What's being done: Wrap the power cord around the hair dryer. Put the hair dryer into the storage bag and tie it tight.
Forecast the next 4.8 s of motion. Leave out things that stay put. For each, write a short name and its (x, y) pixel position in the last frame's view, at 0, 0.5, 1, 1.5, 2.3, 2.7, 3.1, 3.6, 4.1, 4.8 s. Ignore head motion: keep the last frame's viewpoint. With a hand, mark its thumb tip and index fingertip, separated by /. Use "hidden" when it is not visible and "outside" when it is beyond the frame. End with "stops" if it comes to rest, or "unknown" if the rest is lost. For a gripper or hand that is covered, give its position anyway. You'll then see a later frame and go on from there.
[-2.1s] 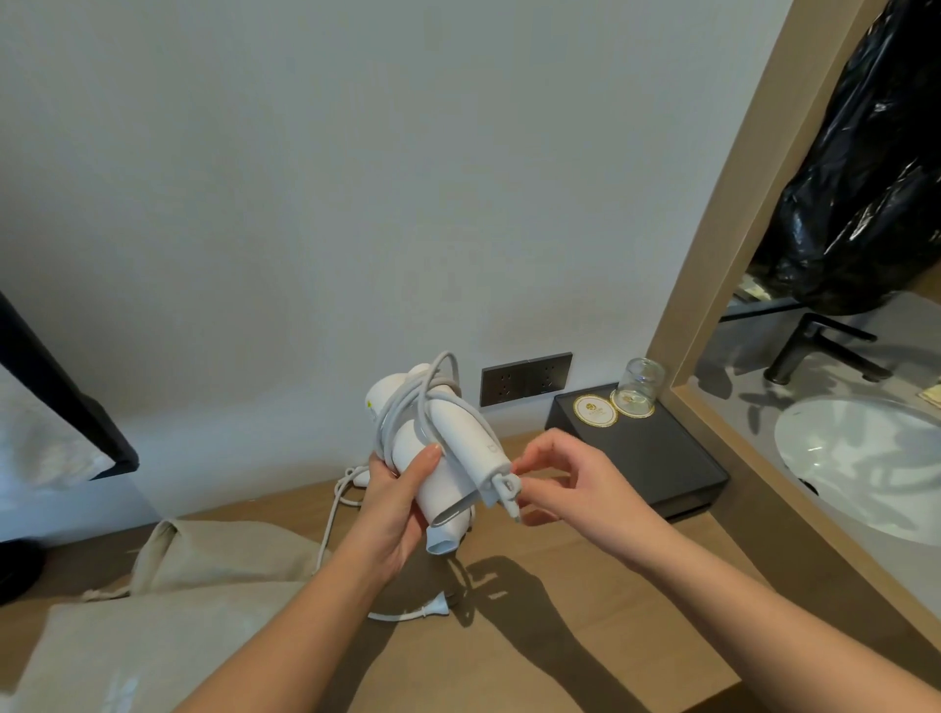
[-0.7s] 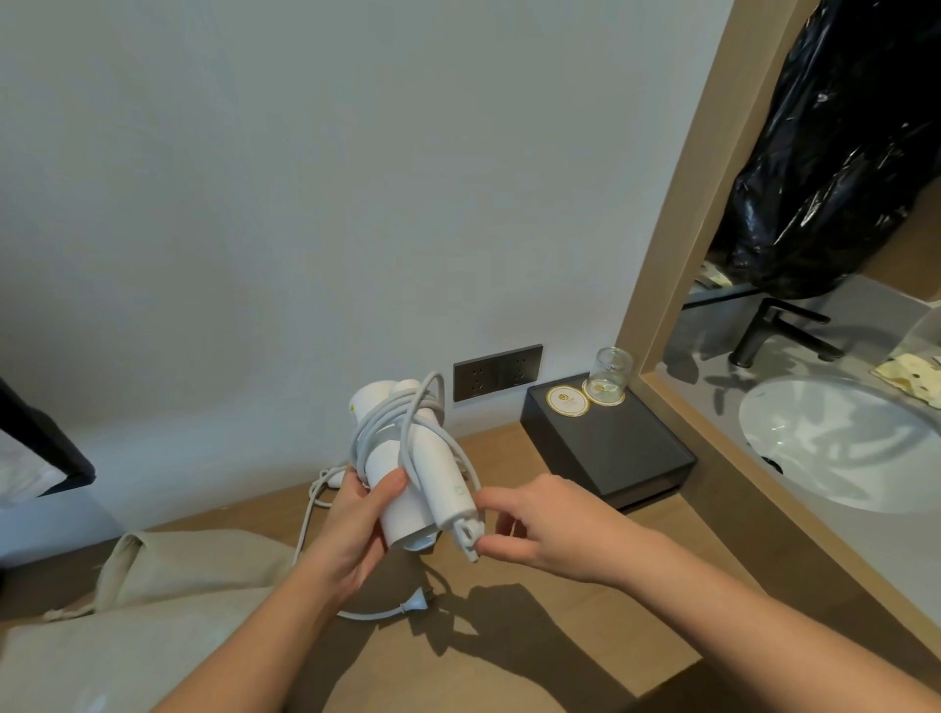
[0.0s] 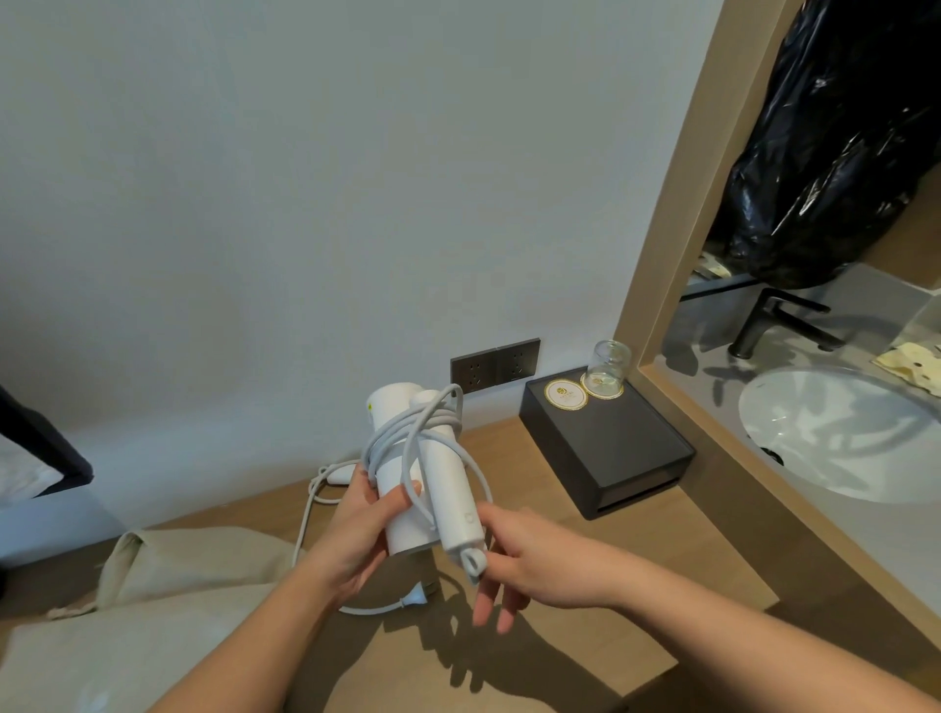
white folded hair dryer with yellow label: (418, 468) (420, 472) (427, 479) (408, 471) (422, 488) (473, 517) (516, 525) (540, 515) (544, 510) (545, 509)
left hand: (430, 496)/(417, 450) (432, 499)/(417, 449) (432, 496)/(424, 458) (412, 491)/(402, 457) (430, 504)/(397, 469) (480, 525)/(428, 500) (523, 544)/(475, 514) (551, 531)/(496, 499) (547, 520)/(502, 490) (462, 566)/(451, 549)
right hand: (462, 556)/(444, 536) (468, 567)/(470, 552) (457, 582)/(466, 555) (490, 570)/(508, 561) (513, 534)/(503, 487) (498, 527)/(494, 503) (540, 544)/(534, 518) (566, 535)/(557, 511) (569, 526)/(566, 510) (566, 538)/(571, 516)

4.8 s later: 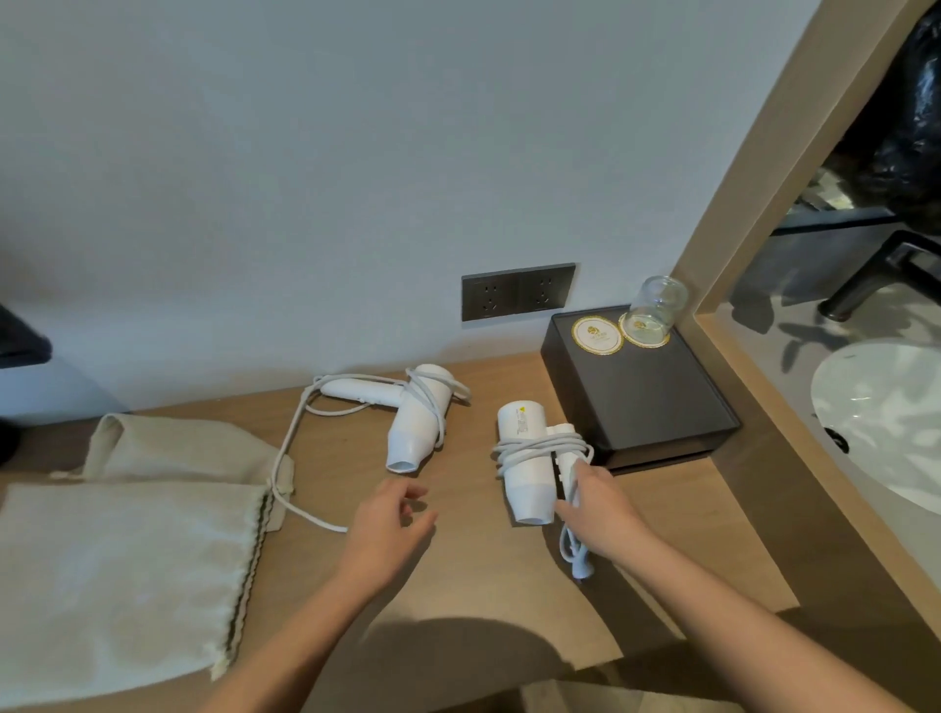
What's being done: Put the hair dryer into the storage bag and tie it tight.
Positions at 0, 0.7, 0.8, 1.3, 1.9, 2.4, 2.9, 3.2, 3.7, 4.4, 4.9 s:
white folded hair dryer with yellow label: (541, 462) (529, 479) (529, 479) (529, 479) (529, 479) (529, 479) (529, 479) (529, 479) (529, 479) (529, 479) (543, 465)
beige drawstring storage bag: (118, 581) (118, 581) (118, 581) (156, 576) (156, 563) (272, 366) (425, 406) (435, 400) (446, 403) (442, 418) (426, 437)
left hand: (433, 508)/(426, 487) (226, 584)/(203, 579) (234, 587)/(206, 583) (208, 603)/(216, 593) outside outside (336, 409)/(345, 401) (346, 437)/(371, 390) (371, 428)/(389, 396) (401, 405)/(383, 411) (399, 404)/(370, 382)
right hand: (558, 497)/(570, 474) (334, 557)/(347, 531) (315, 559)/(329, 531) (283, 560)/(293, 511) (160, 458)/(169, 447) (314, 256)/(302, 255) (459, 412)/(474, 422) (503, 416)/(504, 414) (514, 414)/(515, 418) (490, 395)/(495, 410) (552, 508)/(583, 481)

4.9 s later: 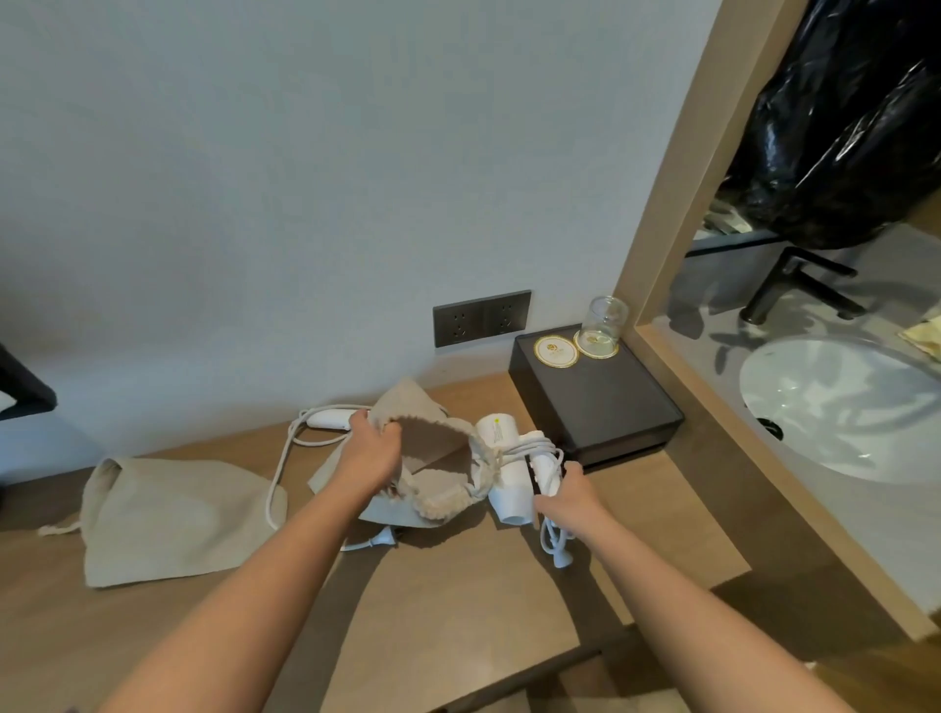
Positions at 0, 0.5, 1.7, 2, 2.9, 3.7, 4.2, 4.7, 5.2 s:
white folded hair dryer with yellow label: (520, 468) (520, 468) (567, 521) (490, 564) (451, 513) (451, 521) (414, 519) (403, 561) (371, 577)
beige drawstring storage bag: (412, 459) (417, 454) (419, 467) (420, 453) (376, 467) (407, 463) (390, 470) (379, 585) (359, 603)
left hand: (389, 420)/(361, 404) (409, 425)/(384, 409) (408, 446)/(382, 438) (413, 460)/(397, 439) (407, 493)/(398, 493) (421, 511)/(412, 521) (389, 492)/(372, 513) (353, 522)/(325, 558) (321, 534)/(331, 523)
right hand: (532, 504)/(557, 479) (539, 504)/(552, 494) (629, 526)/(641, 532) (550, 547)/(565, 549) (484, 517)/(494, 534) (453, 488)/(440, 494) (417, 485)/(434, 502) (411, 528)/(416, 549) (371, 540)/(386, 563)

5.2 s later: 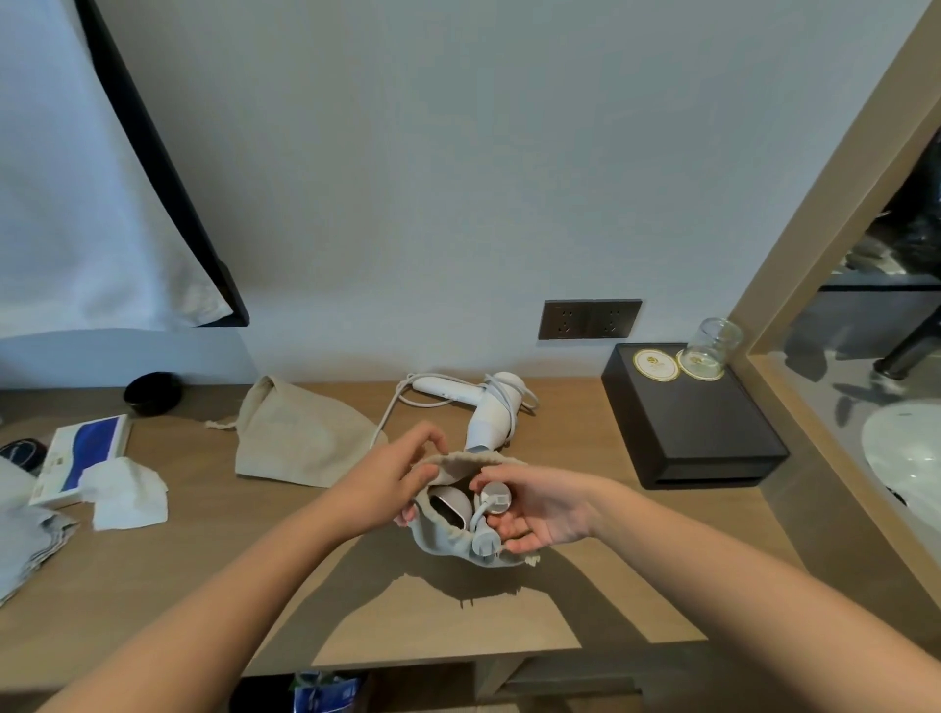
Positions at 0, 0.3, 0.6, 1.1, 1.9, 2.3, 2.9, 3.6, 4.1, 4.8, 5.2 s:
white folded hair dryer with yellow label: (468, 509) (463, 504) (471, 484) (484, 470) (452, 436) (463, 431) hidden hidden hidden hidden hidden
beige drawstring storage bag: (456, 526) (451, 522) (439, 503) (433, 498) (428, 478) (424, 473) (421, 471) (430, 479) stops
left hand: (437, 460)/(446, 453) (424, 467)/(443, 485) (400, 445)/(418, 453) (386, 436)/(395, 447) (375, 394)/(396, 398) (365, 391)/(387, 394) (357, 377)/(328, 399) (335, 424)/(315, 435) (244, 369)/(227, 392) (315, 301)/(315, 330) (318, 318)/(305, 346)
right hand: (472, 479)/(479, 504) (483, 481)/(483, 493) (507, 463)/(501, 485) (535, 476)/(514, 482) (515, 448)/(455, 426) (529, 448)/(527, 443) (556, 406)/(571, 424) (550, 383)/(559, 396) (599, 370)/(620, 393) (544, 320)/(558, 335) (557, 306)/(560, 333)

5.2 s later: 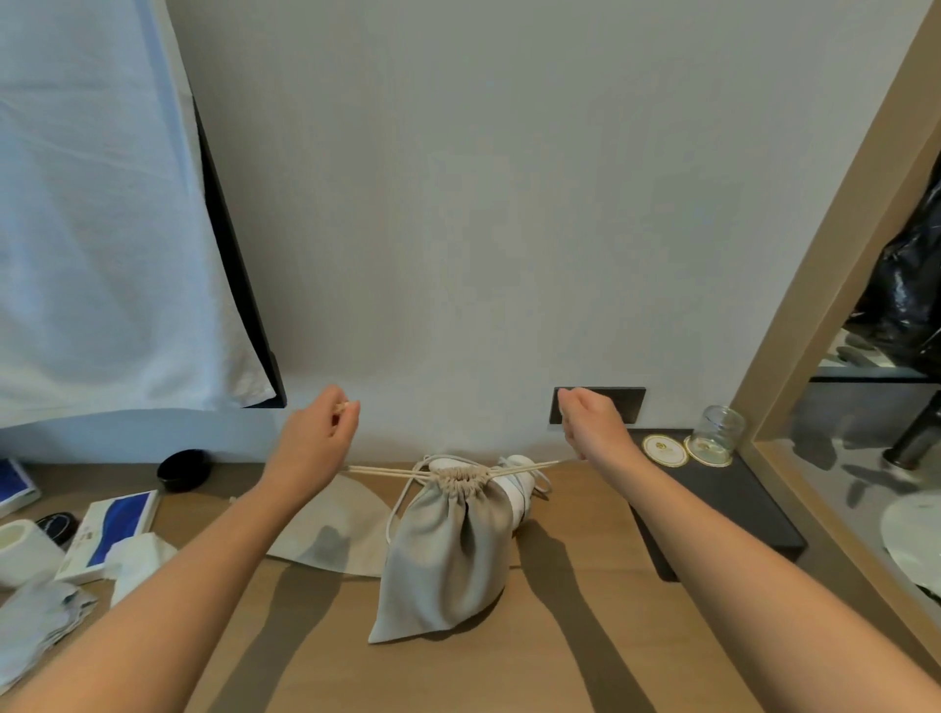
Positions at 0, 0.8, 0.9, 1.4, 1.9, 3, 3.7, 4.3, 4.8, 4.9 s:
left hand: (356, 403)/(343, 426) (412, 451)/(410, 456) (425, 456)/(427, 455) (452, 419)/(491, 445) (470, 448)/(508, 474) (417, 396)/(444, 407) (497, 408)/(505, 426) (450, 443)/(446, 432) (443, 476)/(443, 480) (452, 484)/(458, 477)
right hand: (564, 394)/(568, 418) (524, 407)/(498, 391) (506, 395)/(487, 378) (494, 343)/(493, 348) (495, 339)/(493, 338) (476, 454)/(466, 461) (452, 465)/(466, 478) (458, 444)/(473, 459) (461, 453)/(455, 461) (464, 456)/(457, 463)

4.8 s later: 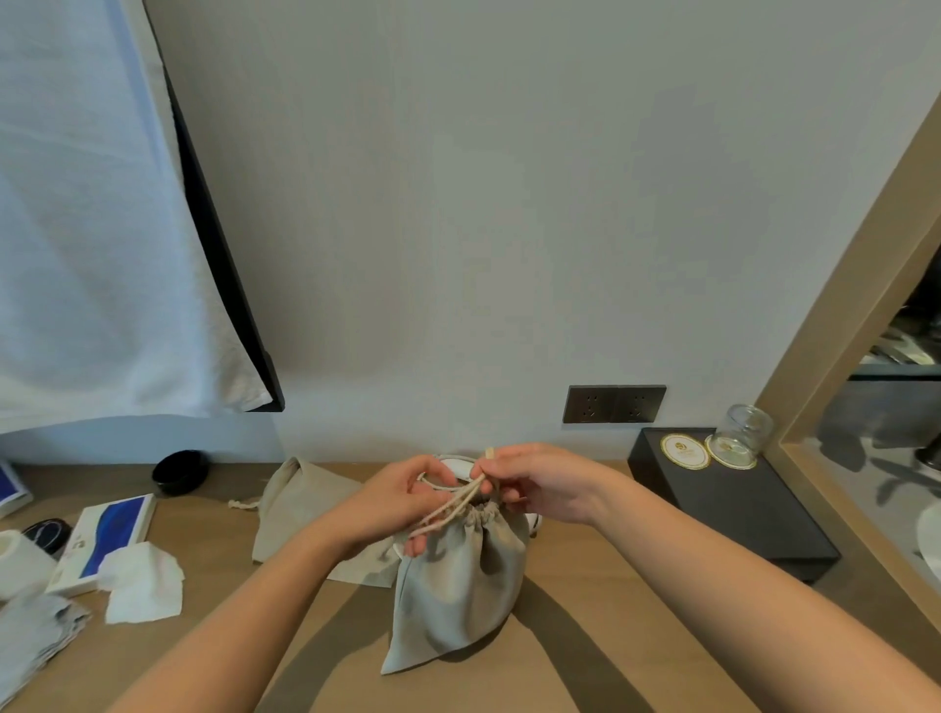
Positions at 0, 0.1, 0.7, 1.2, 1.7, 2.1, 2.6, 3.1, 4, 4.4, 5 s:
left hand: (456, 495)/(456, 498) (466, 505)/(472, 495) (466, 511)/(467, 511) (467, 495)/(473, 514) (467, 485)/(462, 492) (475, 489)/(472, 502) (427, 461)/(396, 487) (460, 512)/(435, 524) (450, 479)/(427, 513) (443, 486)/(401, 520) (418, 469)/(445, 496)
right hand: (475, 469)/(469, 479) (478, 473)/(472, 482) (481, 485)/(490, 487) (476, 486)/(490, 490) (474, 488)/(491, 490) (481, 491)/(495, 492) (494, 481)/(487, 479) (496, 494)/(498, 512) (488, 497)/(494, 499) (492, 505)/(534, 535) (526, 465)/(527, 498)

